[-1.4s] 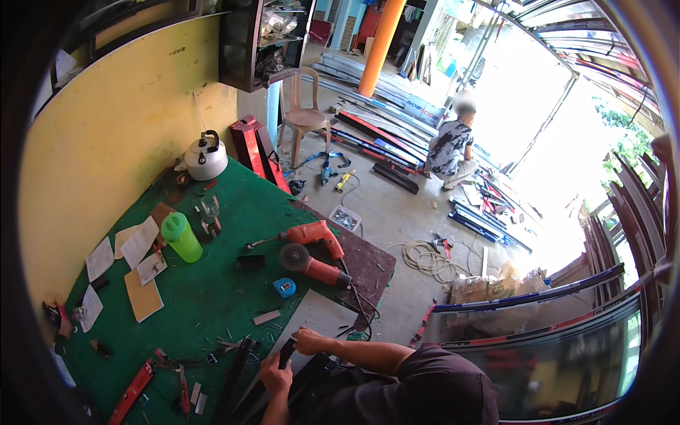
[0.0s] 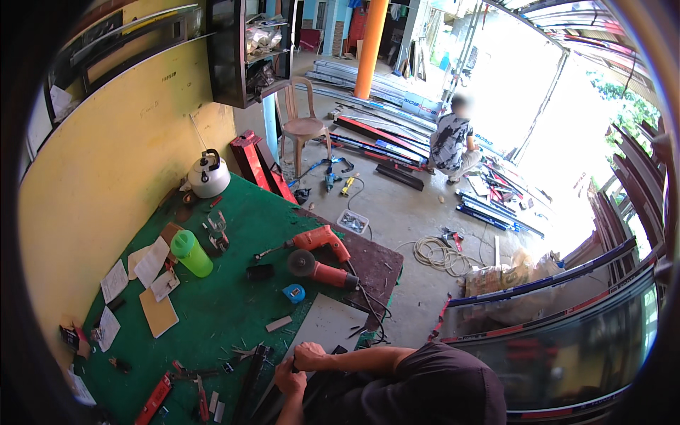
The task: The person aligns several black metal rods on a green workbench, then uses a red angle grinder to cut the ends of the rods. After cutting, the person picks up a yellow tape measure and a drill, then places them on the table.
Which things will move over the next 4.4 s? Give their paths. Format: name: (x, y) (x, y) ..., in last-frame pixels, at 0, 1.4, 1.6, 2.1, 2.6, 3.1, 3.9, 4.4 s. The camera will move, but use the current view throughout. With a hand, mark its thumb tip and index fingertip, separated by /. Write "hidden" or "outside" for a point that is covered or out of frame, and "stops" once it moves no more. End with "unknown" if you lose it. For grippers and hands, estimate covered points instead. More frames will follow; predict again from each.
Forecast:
black metal rod: (249, 387) (249, 387) (249, 387) (249, 387) (249, 387) (250, 394) (268, 387) (268, 390)
left hand: (301, 365)/(293, 358) (300, 364)/(293, 359) (302, 364)/(294, 359) (304, 364)/(294, 356) (303, 363)/(289, 356) (270, 368)/(257, 361) (291, 362)/(281, 353) (293, 361)/(281, 353)
right hand: (301, 362)/(304, 357) (301, 354)/(305, 354) (307, 357)/(307, 355) (301, 356)/(306, 351) (308, 341)/(311, 332) (275, 353)/(279, 351) (293, 340)/(298, 340) (293, 349)/(295, 345)

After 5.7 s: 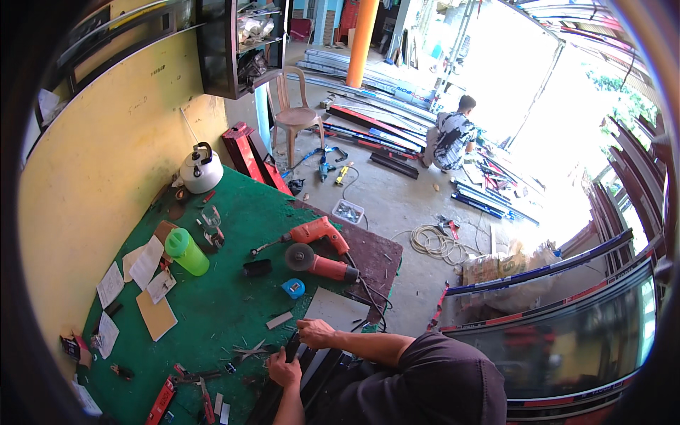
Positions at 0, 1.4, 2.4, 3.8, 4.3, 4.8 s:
left hand: (295, 358)/(283, 348) (304, 355)/(290, 344) (300, 353)/(285, 344) (333, 393)/(312, 385) (332, 386)/(317, 374) (324, 392)/(302, 380)
right hand: (304, 343)/(308, 339) (313, 339)/(314, 334) (354, 327)/(351, 320) (356, 322)/(359, 312) (389, 346)/(392, 337) (351, 315)/(352, 305)

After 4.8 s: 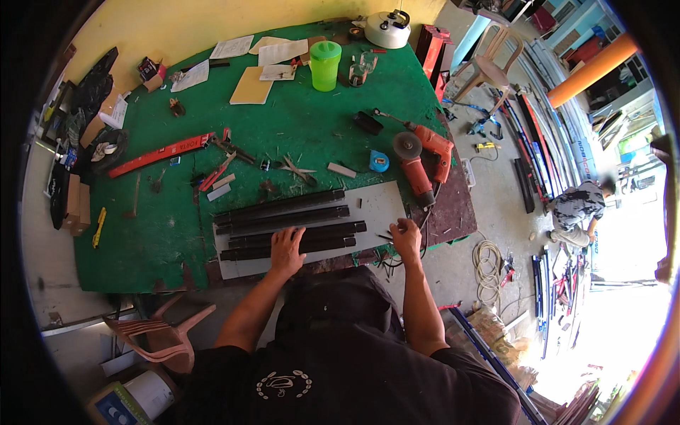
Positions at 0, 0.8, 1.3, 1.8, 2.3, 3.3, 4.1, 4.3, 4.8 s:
red angle grinder: (414, 171) (409, 164) (412, 172) (427, 212) (430, 241) (441, 233) (397, 236) stops
left hand: (304, 255)/(302, 228) (304, 251)/(300, 225) (326, 242)/(311, 217) (413, 270)/(406, 225) (399, 290)/(403, 247) (323, 233)/(322, 222) (335, 236)/(334, 222) stops
right hand: (392, 226)/(400, 222) (405, 179)/(425, 167) (403, 186)/(408, 190) (421, 220)/(420, 205) (430, 238)/(422, 233) (430, 241)/(431, 238) (394, 250)/(394, 244) stops

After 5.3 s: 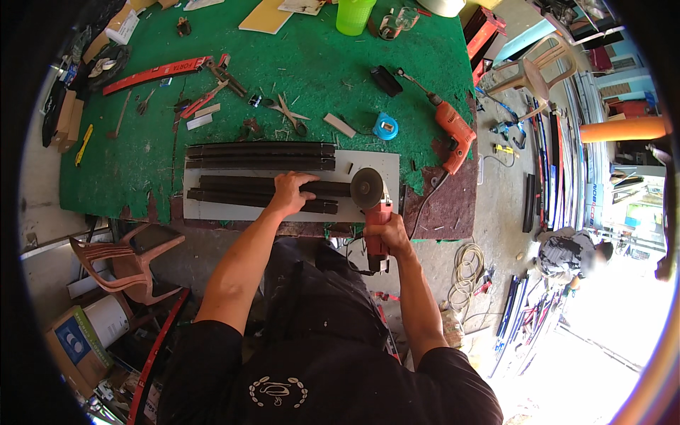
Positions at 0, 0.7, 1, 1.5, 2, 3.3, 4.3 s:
red angle grinder: (375, 217) (375, 215) (375, 214) (374, 213) (374, 214) (406, 190) (390, 178)
right hand: (366, 230)/(370, 222) (367, 227)/(371, 222) (366, 227)/(370, 219) (365, 226)/(369, 220) (365, 228)/(369, 222) (414, 213)/(413, 191) (402, 192)/(395, 173)

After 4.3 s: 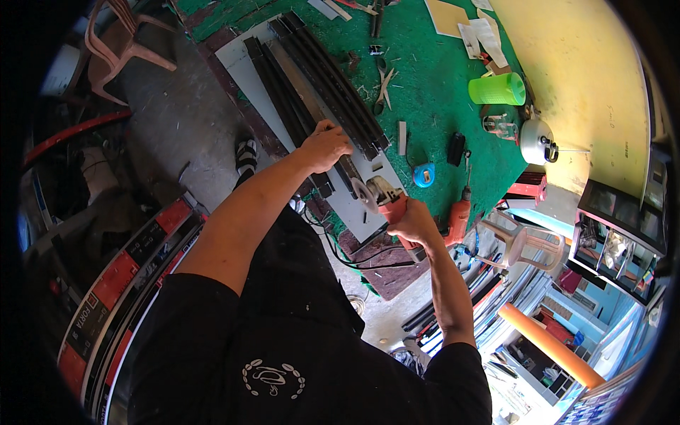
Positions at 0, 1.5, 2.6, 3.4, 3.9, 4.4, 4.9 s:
red angle grinder: (392, 209) (391, 212) (398, 287) (395, 265) (371, 243) stops
black metal rod: (316, 124) (316, 125) (333, 124) stops
black metal rod: (286, 117) (286, 117) (286, 117) (314, 148) stops
left hand: (331, 152)/(344, 158) (330, 152)/(344, 156) (366, 162)/(369, 147) (333, 190)/(352, 172) stops
right hand: (390, 228)/(398, 210) (392, 231)/(400, 216) (384, 297)/(392, 290) (383, 271)/(384, 266) (360, 251)/(360, 246) stops

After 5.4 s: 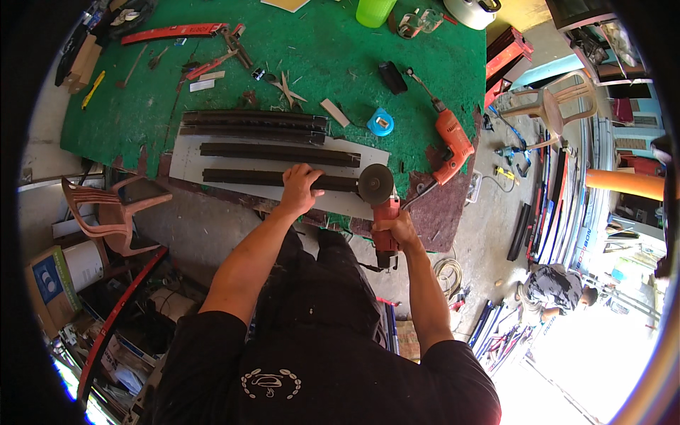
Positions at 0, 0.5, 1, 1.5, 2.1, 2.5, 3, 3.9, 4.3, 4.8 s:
red angle grinder: (385, 211) (384, 212) (384, 209) (382, 207) (381, 212) (396, 212) (400, 197) (377, 186) stops
black metal rod: (282, 178) (282, 178) (281, 178) (281, 178) (281, 178) (282, 179) (265, 178) (269, 172) stops
left hand: (322, 193)/(323, 175) (322, 193)/(323, 175) (322, 193)/(323, 175) (323, 193)/(323, 175) (323, 194)/(324, 175) (320, 191)/(320, 176) (309, 199)/(309, 178) (315, 193)/(314, 180) stops
right hand: (376, 226)/(378, 222) (376, 226)/(378, 219) (375, 224)/(378, 220) (372, 222)/(374, 216) (372, 226)/(377, 221) (386, 229)/(394, 221) (403, 222)/(405, 202) (387, 207)/(388, 184) stops

